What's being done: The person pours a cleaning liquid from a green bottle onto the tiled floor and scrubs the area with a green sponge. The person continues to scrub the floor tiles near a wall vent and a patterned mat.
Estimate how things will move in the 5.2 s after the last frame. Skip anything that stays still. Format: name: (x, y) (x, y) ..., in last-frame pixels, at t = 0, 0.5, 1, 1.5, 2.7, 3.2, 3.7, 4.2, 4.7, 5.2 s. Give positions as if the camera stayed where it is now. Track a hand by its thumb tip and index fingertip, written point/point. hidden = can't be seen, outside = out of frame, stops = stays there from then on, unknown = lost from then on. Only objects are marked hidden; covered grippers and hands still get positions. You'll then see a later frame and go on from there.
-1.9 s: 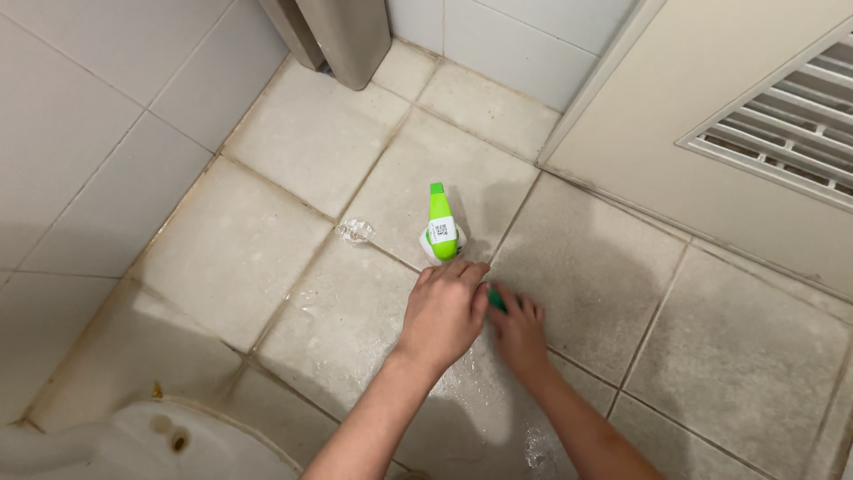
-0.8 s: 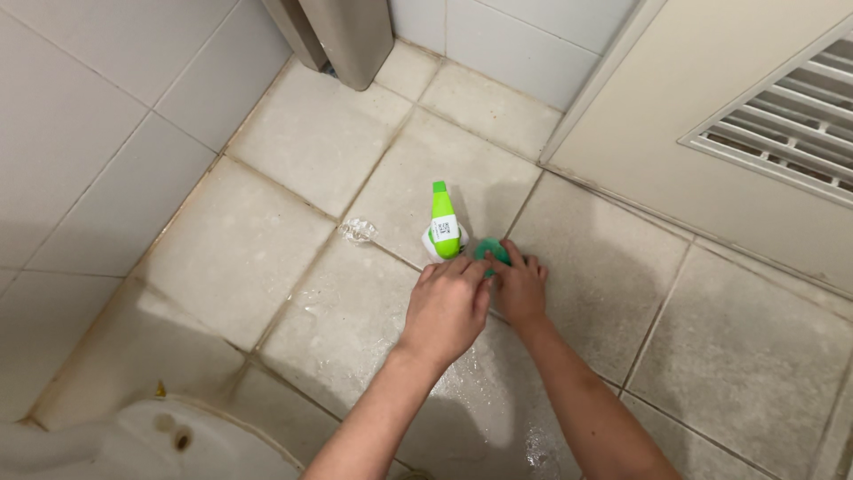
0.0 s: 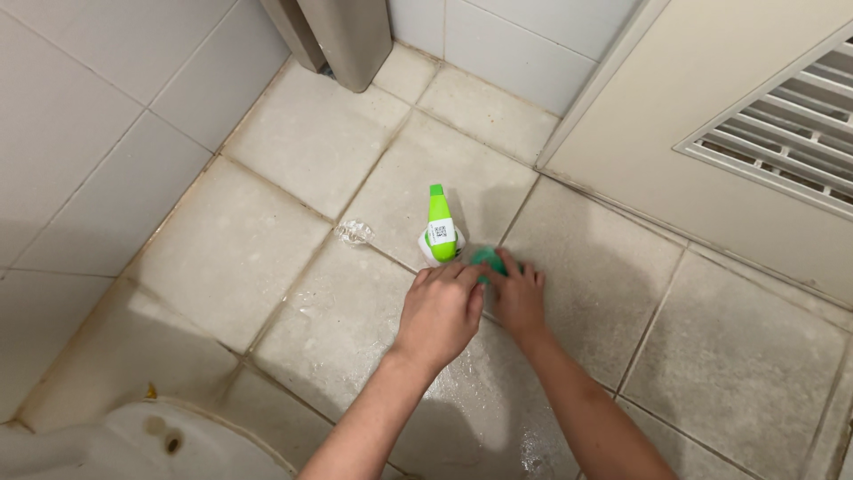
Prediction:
round green sponge: (489, 264) (494, 336) (493, 263) (505, 317) (527, 250) (512, 319) (512, 290) (506, 277) (514, 337) (502, 262)
left hand: (478, 290)/(482, 275) (478, 290)/(480, 273) (479, 289)/(480, 275) (484, 292)/(486, 274) (501, 294)/(504, 278) (498, 294)/(500, 280) (489, 293)/(490, 278) (483, 292)/(485, 275) stops
right hand: (494, 287)/(481, 267) (509, 364)/(486, 335) (498, 288)/(487, 263) (519, 348)/(497, 316) (531, 274)/(522, 248) (518, 347)/(504, 318) (523, 316)/(505, 287) (518, 305)/(498, 275) (527, 365)/(505, 333) (509, 287)/(494, 261)

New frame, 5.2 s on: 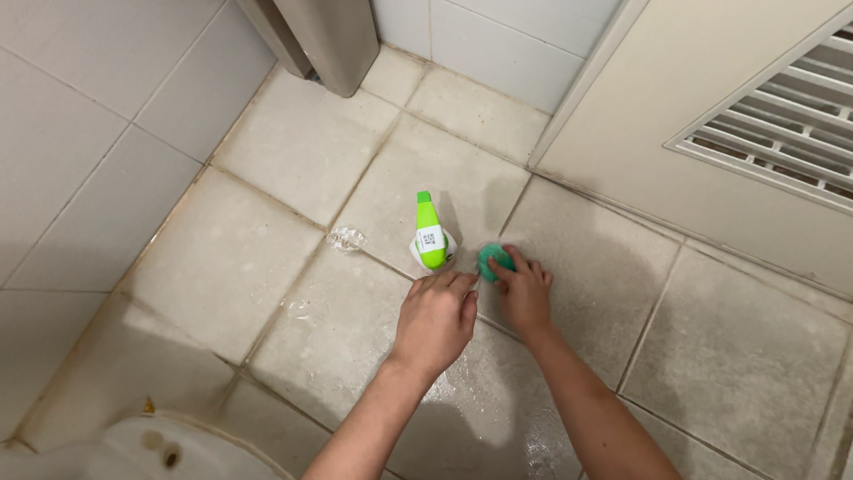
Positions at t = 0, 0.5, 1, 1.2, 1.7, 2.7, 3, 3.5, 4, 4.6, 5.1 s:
round green sponge: (496, 263) (514, 344) (492, 276) (492, 333) (478, 275) (476, 268) (517, 339) (495, 264) (510, 346) (502, 278) (504, 289)
right hand: (504, 288)/(488, 262) (529, 374)/(505, 342) (505, 301)/(482, 274) (511, 364)/(485, 333) (488, 300)/(471, 276) (486, 294)/(469, 271) (532, 369)/(510, 338) (505, 290)/(487, 264) (515, 374)/(501, 344) (510, 303)/(494, 275) (517, 318)/(496, 289)

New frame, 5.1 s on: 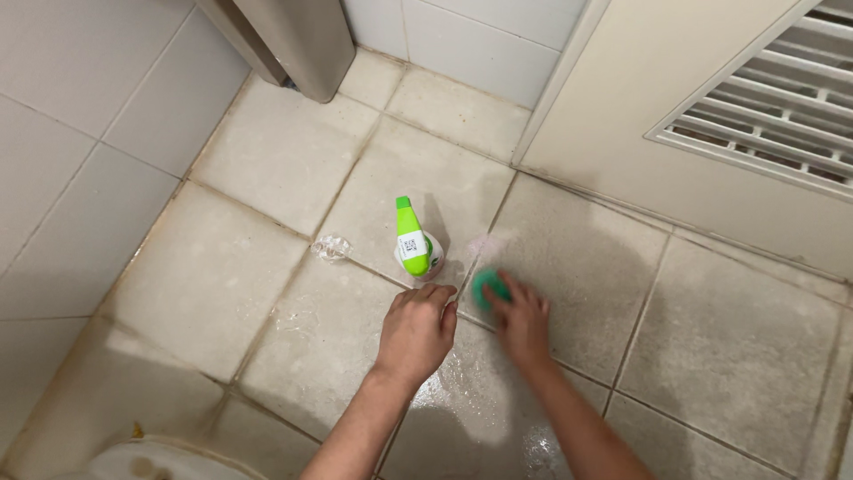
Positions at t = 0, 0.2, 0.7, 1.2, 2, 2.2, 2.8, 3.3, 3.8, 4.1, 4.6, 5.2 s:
round green sponge: (490, 288) (497, 250) (505, 328) (489, 263) (473, 273) (478, 317) (467, 269) (484, 347) (466, 280) (494, 354) (473, 265) (484, 329)
right hand: (505, 316)/(483, 289) (504, 275)/(489, 251) (520, 358)/(497, 328) (502, 294)/(481, 264) (487, 300)/(466, 273) (495, 345)/(470, 317) (476, 296)/(458, 270) (503, 380)/(476, 349) (474, 308)/(460, 297) (507, 381)/(484, 350) (485, 287)/(464, 265) (508, 354)/(477, 331)

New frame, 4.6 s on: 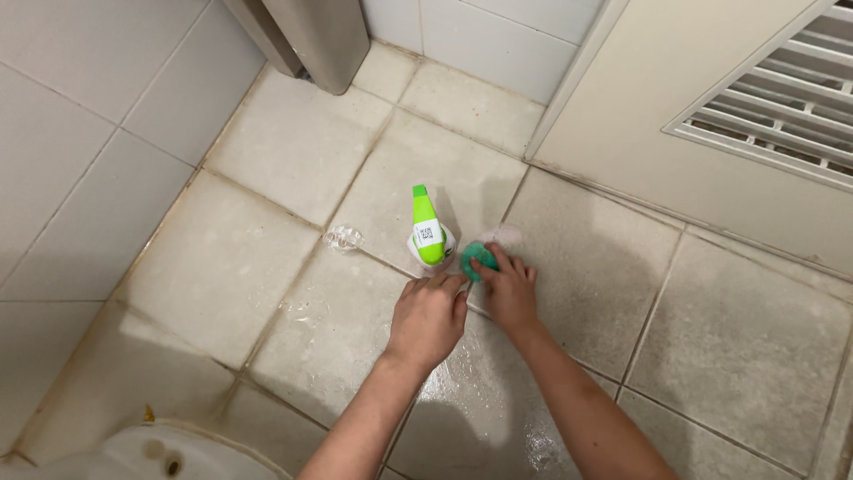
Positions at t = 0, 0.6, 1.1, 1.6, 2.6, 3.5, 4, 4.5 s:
round green sponge: (480, 261) (489, 326) (487, 239) (608, 291) (628, 307) (506, 256) (611, 269) (506, 243)
left hand: (463, 297)/(464, 280) (453, 297)/(456, 283) (456, 297)/(458, 282) (470, 303)/(472, 288) (533, 241)/(534, 227) (524, 246)/(525, 230) (507, 245)/(508, 231) (509, 249)/(507, 236)
right hand: (491, 284)/(471, 261) (512, 352)/(482, 327) (484, 265)/(480, 238) (591, 308)/(608, 284) (621, 333)/(623, 299) (494, 267)/(501, 252) (600, 290)/(611, 260) (499, 267)/(503, 235)

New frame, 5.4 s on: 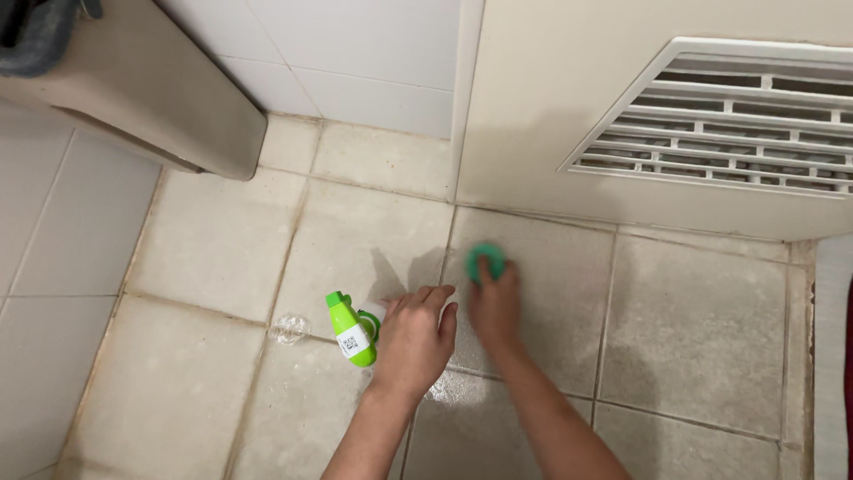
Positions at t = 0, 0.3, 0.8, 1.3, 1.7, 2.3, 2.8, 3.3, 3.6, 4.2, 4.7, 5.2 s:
round green sponge: (485, 264) (480, 236) (548, 255) (482, 224) (587, 249) (487, 224) (560, 251) (481, 230) (584, 248) (459, 239) (622, 255) (586, 306)
left hand: (451, 307)/(452, 290) (458, 305)/(458, 288) (465, 310)/(465, 293) (468, 314)/(470, 298) (466, 313)/(467, 299) (471, 310)/(472, 291) (461, 308)/(462, 289) (457, 304)/(457, 288) (456, 307)/(456, 290) (469, 306)/(469, 293) (499, 303)/(500, 286) (510, 304)/(511, 287)
right hand: (476, 286)/(483, 255) (483, 256)/(475, 230) (534, 275)/(550, 245) (478, 249)/(478, 218) (569, 266)/(586, 239) (480, 249)/(483, 218) (545, 266)/(565, 234) (477, 252)/(480, 222) (567, 265)/(582, 240) (459, 265)/(457, 233) (618, 281)/(619, 250) (593, 328)/(579, 304)

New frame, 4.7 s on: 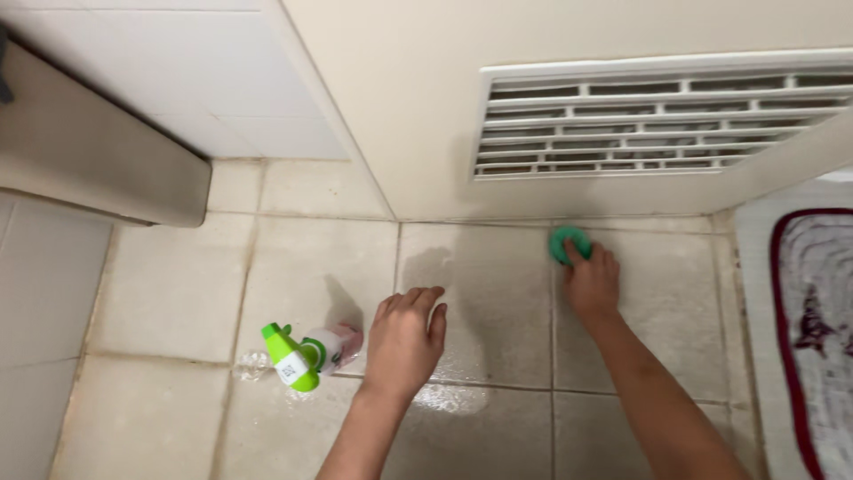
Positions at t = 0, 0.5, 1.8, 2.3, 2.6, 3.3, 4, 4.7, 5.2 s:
round green sponge: (569, 245) (541, 298) (516, 319) (648, 296) (553, 339) (621, 320) (597, 287) (563, 298) (555, 378)
left hand: (440, 308)/(440, 292) (451, 307)/(450, 291) (541, 336)/(537, 321) (546, 342)/(540, 327) (563, 345)/(557, 330) (562, 355)/(557, 342) (556, 369)/(551, 355) (540, 375)/(536, 361) (537, 379)/(532, 365)
right hand: (569, 270)/(566, 241) (551, 318)/(534, 298) (527, 338)/(513, 315) (641, 318)/(647, 291) (561, 362)/(548, 334) (621, 343)/(616, 315) (604, 310)/(590, 286) (579, 320)/(559, 298) (581, 400)/(551, 378)

